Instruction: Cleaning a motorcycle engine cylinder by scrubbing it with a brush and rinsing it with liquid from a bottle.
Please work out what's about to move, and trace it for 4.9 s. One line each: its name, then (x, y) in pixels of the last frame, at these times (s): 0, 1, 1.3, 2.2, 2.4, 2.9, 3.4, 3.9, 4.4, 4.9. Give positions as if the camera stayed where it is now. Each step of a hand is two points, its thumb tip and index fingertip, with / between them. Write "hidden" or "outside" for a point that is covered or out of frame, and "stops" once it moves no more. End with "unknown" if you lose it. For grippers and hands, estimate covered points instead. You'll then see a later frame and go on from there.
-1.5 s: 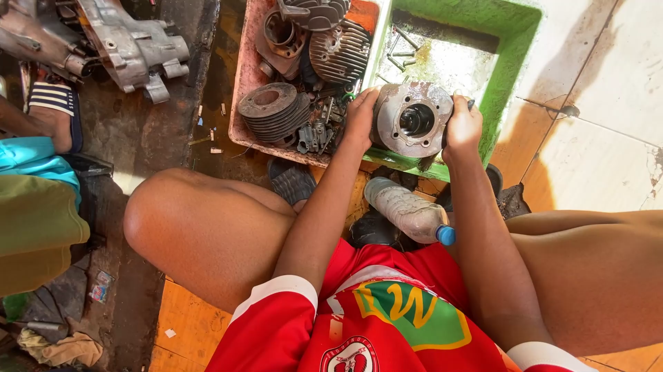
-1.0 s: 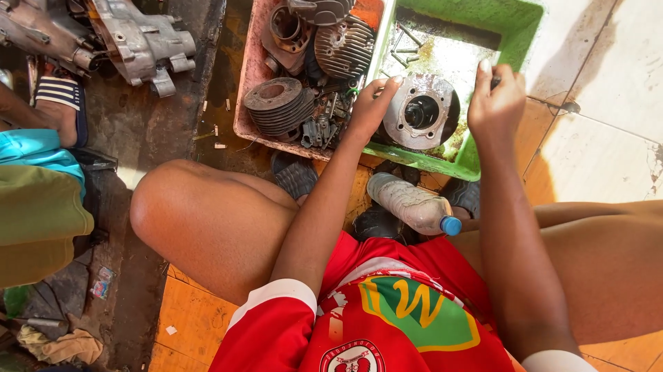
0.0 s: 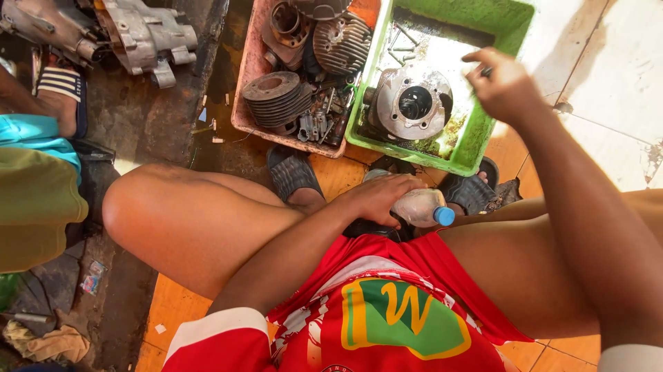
silver engine cylinder with flat flange: (413, 103) (423, 100) (420, 99) (421, 99) (421, 99) (416, 98) (426, 95) (416, 102) (413, 99) (420, 100)
black-tipped paintbrush: (485, 73) (458, 107) (461, 111) (462, 111) (463, 112) (458, 113) (460, 119) (460, 118) (464, 119) (469, 118)
clear plastic bottle with blue cap: (412, 203) (381, 131) (355, 97) (298, 110) (298, 110) (314, 114) (326, 95) (328, 82) (304, 76) (287, 100)
left hand: (394, 228)/(424, 185) (389, 139)/(379, 114) (338, 68)/(351, 70) (335, 131)/(316, 99) (339, 135)/(317, 102) (356, 138)/(331, 103) (373, 115)/(340, 84) (375, 103)/(349, 69) (352, 91)/(326, 54) (333, 117)/(306, 87)
right hand: (474, 75)/(467, 61) (446, 98)/(449, 84) (448, 98)/(455, 84) (449, 97)/(457, 85) (448, 96)/(457, 86) (441, 94)/(449, 88) (443, 105)/(450, 80) (437, 93)/(451, 85) (438, 91)/(448, 105) (445, 92)/(454, 107)

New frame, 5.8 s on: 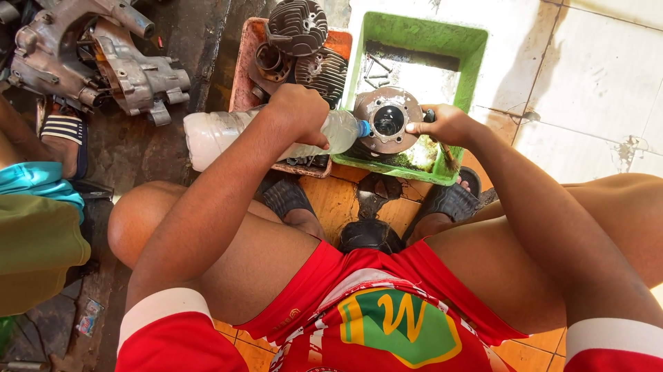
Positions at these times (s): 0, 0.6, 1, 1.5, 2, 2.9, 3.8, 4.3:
silver engine cylinder with flat flange: (388, 121) (391, 123) (396, 118) (402, 117) (397, 120) (396, 122) (396, 129) (394, 129)
black-tipped paintbrush: (440, 141) (443, 138) (442, 139) (449, 142) (445, 138) (443, 115) (440, 137) (444, 133)
clear plastic bottle with blue cap: (278, 135) (294, 117) (304, 134) (303, 134) (386, 179) (382, 208) stops
left hand: (323, 147)/(305, 124) (342, 128)/(327, 102) (351, 150)/(338, 124) (334, 148)/(321, 116) (377, 202)/(390, 166) (372, 124)/(367, 109) (391, 153)/(386, 99) (389, 156)/(384, 100)
right hand: (411, 130)/(415, 118) (418, 109)/(421, 122) (418, 114)/(422, 124) (426, 119)/(427, 122) (427, 117)/(425, 121) (429, 109)/(445, 117) (423, 141)/(416, 127) (428, 133)/(421, 123)

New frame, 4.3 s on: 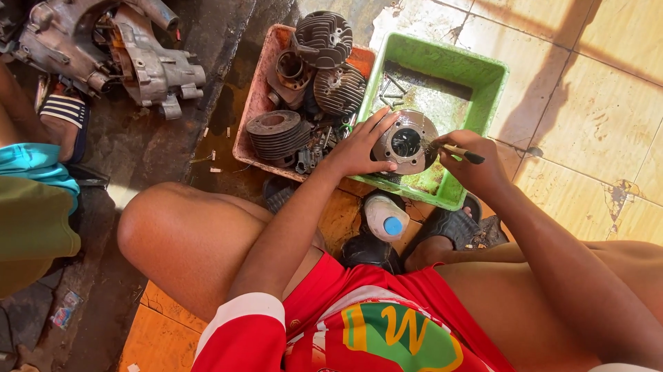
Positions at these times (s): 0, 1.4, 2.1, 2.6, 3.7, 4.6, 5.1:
silver engine cylinder with flat flange: (405, 143) (407, 144) (407, 143) (405, 145) (407, 148) (399, 151) (407, 159)
black-tipped paintbrush: (456, 151) (466, 110) (462, 120) (457, 128) (440, 112) (411, 142) (412, 135)
left hand: (398, 168)/(399, 113) (399, 172)/(396, 115) (400, 172)/(396, 114) (398, 170)/(392, 115) (389, 160)/(378, 124) (376, 143)/(371, 133) (378, 142)/(377, 134)
right hand: (440, 150)/(435, 139) (439, 120)/(435, 114) (438, 136)/(435, 128) (435, 138)/(436, 135) (420, 113)/(421, 106) (392, 155)/(390, 147) (396, 136)/(392, 129)

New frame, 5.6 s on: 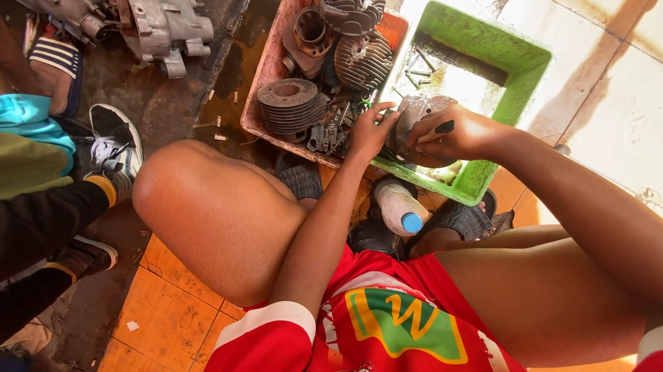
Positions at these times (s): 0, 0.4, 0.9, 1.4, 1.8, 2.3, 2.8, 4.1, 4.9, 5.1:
black-tipped paintbrush: (430, 133) (423, 141) (425, 136) (429, 120) (430, 116) (443, 149) (461, 157) (483, 118) (493, 98) (487, 92)
right hand: (421, 151)/(413, 146) (414, 162)/(406, 160) (409, 146)/(405, 139) (416, 147)/(411, 139) (411, 139)/(408, 135) (428, 161)/(418, 160) (452, 161)/(449, 159) (461, 123)/(462, 118) (473, 118)/(470, 115) (469, 92)/(467, 88)

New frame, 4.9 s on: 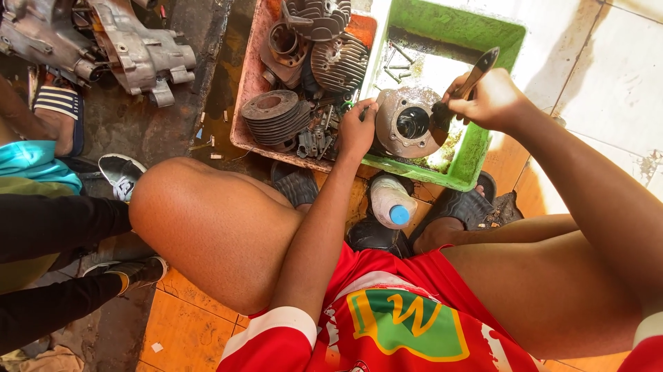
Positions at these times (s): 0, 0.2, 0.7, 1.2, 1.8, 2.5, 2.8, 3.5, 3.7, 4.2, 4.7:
silver engine cylinder with flat flange: (411, 122) (410, 121) (402, 132) (407, 130) (402, 131) (395, 121) (396, 122) (399, 117) (398, 115) (397, 117) (409, 119)
black-tipped paintbrush: (469, 82) (461, 76) (405, 109) (414, 98) (410, 104) (411, 114) (409, 118) (405, 129) (402, 129) (413, 132) (435, 137)
left hand: (375, 108)/(375, 103) (375, 104)/(374, 104) (382, 100)/(373, 99) stops
right hand: (453, 103)/(449, 101) (444, 79)/(441, 75) (387, 119)/(384, 115) (404, 101)/(399, 93) (394, 111)/(388, 103) (403, 142)/(397, 138) (403, 143)/(397, 139) (389, 138)/(386, 138) (395, 148)/(391, 143) (399, 146)/(397, 142) (419, 146)/(420, 148)

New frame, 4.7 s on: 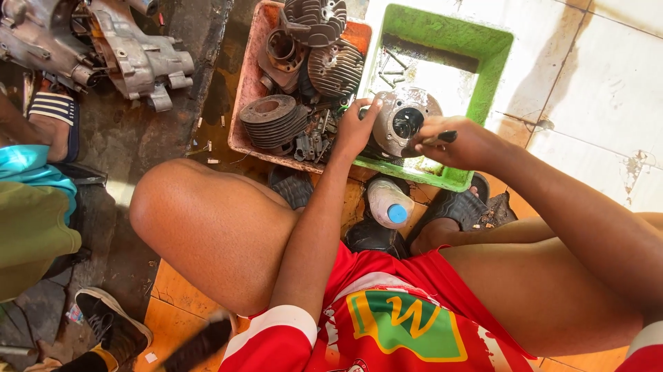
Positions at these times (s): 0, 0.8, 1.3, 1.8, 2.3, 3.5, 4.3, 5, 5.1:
silver engine cylinder with flat flange: (406, 122) (403, 121) (402, 121) (403, 122) (406, 121) (406, 121) (402, 126) (398, 131) (396, 133)
black-tipped paintbrush: (433, 139) (461, 115) (443, 146) (455, 114) (472, 88) (479, 77) (422, 94) (412, 121) (401, 125)
right hand: (418, 148)/(418, 150) (434, 120)/(440, 115) (425, 155)/(424, 152) (435, 123)/(440, 115) (442, 95)/(441, 87) (449, 86)/(458, 87) (406, 87)/(415, 80) (395, 117)/(399, 107) (381, 138)/(382, 128)

